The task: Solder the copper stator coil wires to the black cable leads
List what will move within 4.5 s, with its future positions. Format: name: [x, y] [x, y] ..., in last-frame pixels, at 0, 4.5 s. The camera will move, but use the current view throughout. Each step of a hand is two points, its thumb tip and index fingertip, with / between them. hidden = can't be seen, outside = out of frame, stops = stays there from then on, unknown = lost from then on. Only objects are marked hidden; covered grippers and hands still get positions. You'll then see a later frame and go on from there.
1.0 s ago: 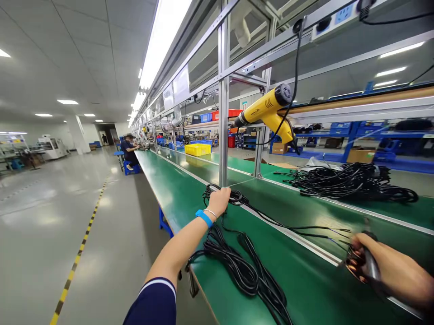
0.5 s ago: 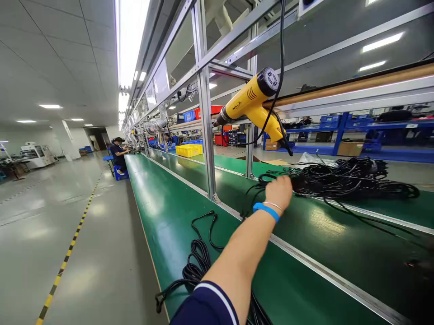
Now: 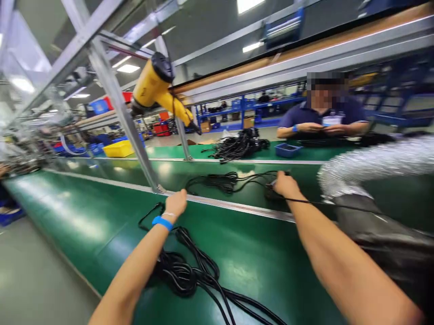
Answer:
black cables with attached stators: [241, 183] [257, 185]
small bunch of black cables: [182, 271] [213, 281]
left hand: [192, 201]/[189, 195] outside

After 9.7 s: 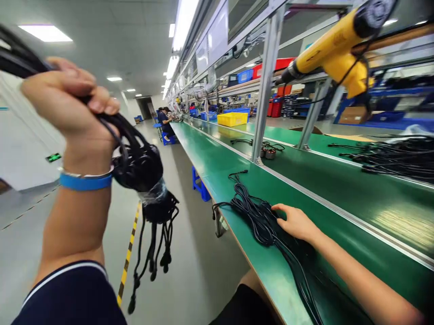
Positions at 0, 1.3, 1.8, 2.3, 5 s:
large bundle of black cables: [132, 162] [133, 214] [161, 212] [183, 195] [239, 199]
clear plastic wrap: [153, 192] [173, 231] [200, 190] [183, 230] [229, 258]
left hand: [84, 82]/[62, 76] [80, 181]/[58, 175] [121, 173]/[109, 159] [193, 141]/[178, 145] [240, 156]/[229, 147]
right hand: [279, 216]/[268, 209] [170, 254]/[168, 258] [211, 182]/[210, 187] [219, 258]/[225, 260] [246, 243]/[255, 257]

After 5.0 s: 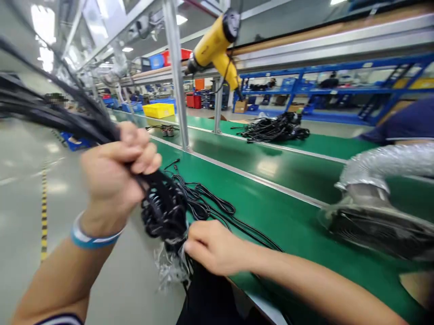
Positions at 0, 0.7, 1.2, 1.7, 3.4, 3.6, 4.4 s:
large bundle of black cables: [159, 203] [136, 225] [119, 241] [156, 220] hidden [218, 178] [221, 182]
clear plastic wrap: [174, 262] [171, 189] [163, 248] [169, 189] hidden hidden outside
right hand: [187, 236]/[197, 244] [179, 149]/[182, 148] [175, 235]/[174, 231] [180, 180]/[170, 174] unknown

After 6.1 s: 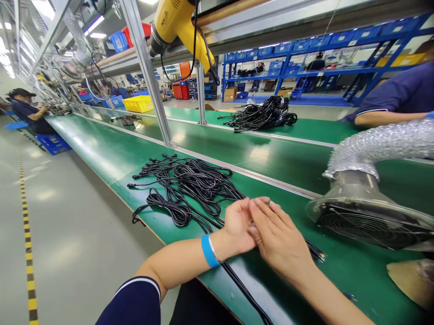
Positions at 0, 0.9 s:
clear plastic wrap: [252, 226] [228, 148]
left hand: [258, 202]/[269, 210] [233, 131]/[228, 131]
right hand: [256, 226]/[246, 208] [249, 225]/[253, 202]

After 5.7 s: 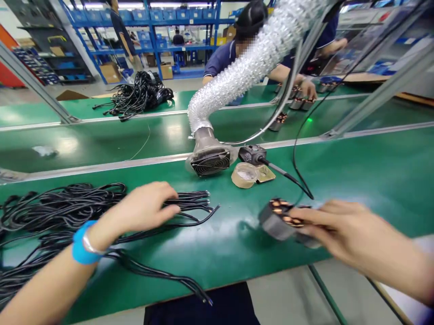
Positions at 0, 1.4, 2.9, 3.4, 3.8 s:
copper coil stator: [277, 219] [235, 199] [235, 194] stops
copper coil stator: [305, 227] [231, 221] [238, 233] [237, 231] [239, 228]
left hand: [175, 205]/[172, 199] [217, 256]/[220, 212] [231, 246]/[233, 213] [223, 212]/[220, 229] [228, 232]/[217, 243]
right hand: [293, 224]/[277, 217] [236, 232]/[236, 211] [239, 202]/[235, 197] [232, 243]/[231, 213] [234, 238]/[234, 212]

